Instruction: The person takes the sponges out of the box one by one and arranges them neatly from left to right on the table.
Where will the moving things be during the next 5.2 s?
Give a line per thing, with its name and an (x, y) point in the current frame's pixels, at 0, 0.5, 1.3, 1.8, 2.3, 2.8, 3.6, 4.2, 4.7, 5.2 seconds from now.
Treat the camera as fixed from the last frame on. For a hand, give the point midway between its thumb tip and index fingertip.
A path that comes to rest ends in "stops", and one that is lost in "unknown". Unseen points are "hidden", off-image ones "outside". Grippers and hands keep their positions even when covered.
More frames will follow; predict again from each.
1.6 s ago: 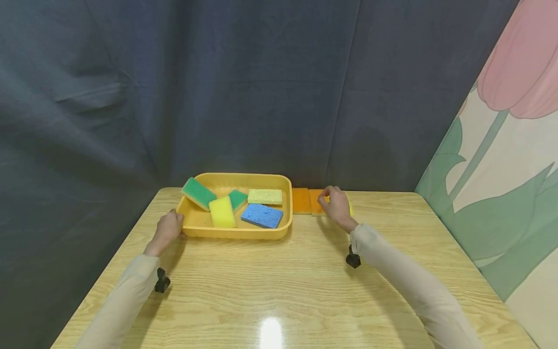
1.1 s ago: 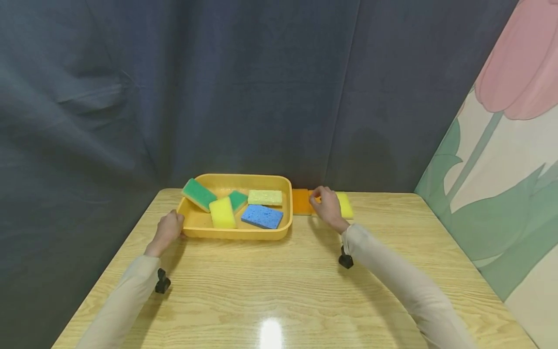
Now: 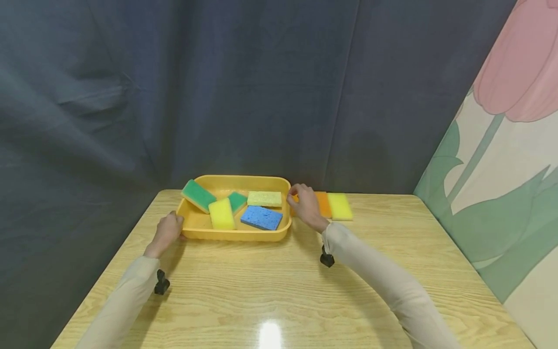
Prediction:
right hand: (295, 196) (284, 199) (273, 207) (271, 213) (270, 218) (269, 221) (272, 224) (268, 223) (266, 221) (267, 218)

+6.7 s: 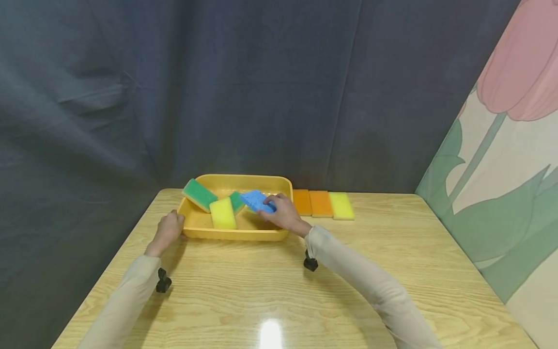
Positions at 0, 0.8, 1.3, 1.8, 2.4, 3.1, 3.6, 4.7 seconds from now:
blue sponge: (258, 202) (266, 194) (273, 193) (281, 192) (292, 190) (307, 191) (318, 193) (346, 195)
right hand: (267, 209) (274, 202) (280, 201) (288, 200) (299, 198) (314, 199) (324, 201) (353, 202)

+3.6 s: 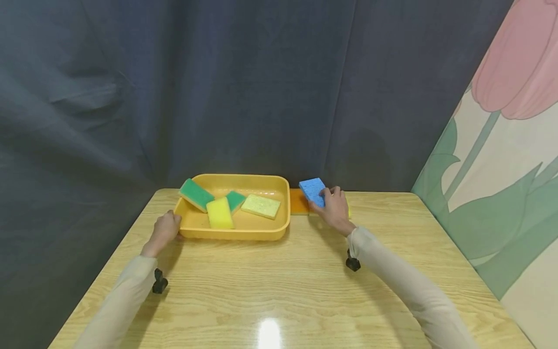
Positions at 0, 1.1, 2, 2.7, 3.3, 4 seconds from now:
blue sponge: (315, 192) (343, 194) (358, 198) (358, 202) stops
right hand: (322, 200) (350, 200) (365, 204) (365, 210) stops

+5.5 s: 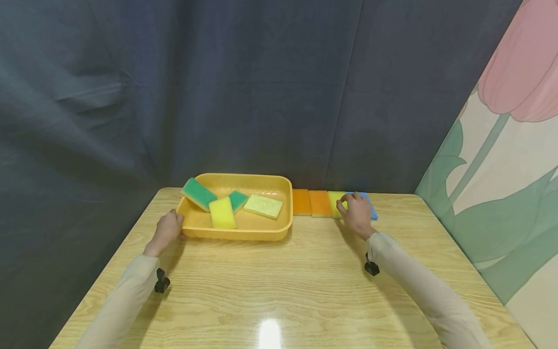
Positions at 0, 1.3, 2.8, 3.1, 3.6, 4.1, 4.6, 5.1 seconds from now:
right hand: (346, 203) (325, 196) (288, 197) (282, 200) (277, 203) (274, 210) (277, 214) (277, 215)

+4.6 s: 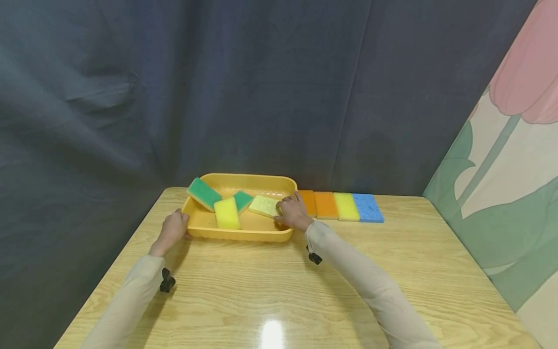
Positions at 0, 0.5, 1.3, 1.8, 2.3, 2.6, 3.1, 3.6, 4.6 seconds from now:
pale yellow textured sponge: (267, 207) (267, 207) (268, 208) (269, 209) (267, 206) (266, 205) (267, 199) (268, 199) (281, 195)
right hand: (281, 214) (282, 216) (281, 220) (280, 216) (277, 212) (277, 211) (278, 206) (279, 207) (292, 201)

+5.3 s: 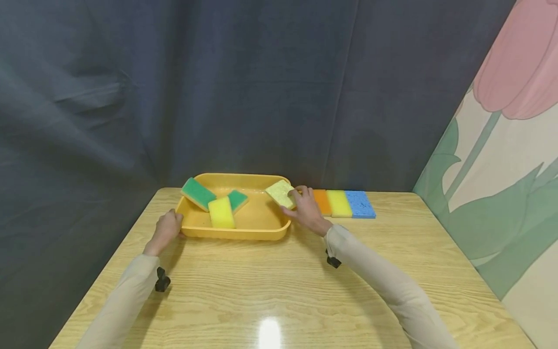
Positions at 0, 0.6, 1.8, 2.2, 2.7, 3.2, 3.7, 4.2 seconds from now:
pale yellow textured sponge: (282, 194) (291, 198) (313, 206) (309, 220) (307, 224) (304, 229) (300, 232) (299, 233)
right hand: (292, 202) (301, 207) (321, 218) (318, 230) (316, 234) (312, 238) (304, 241) (306, 243)

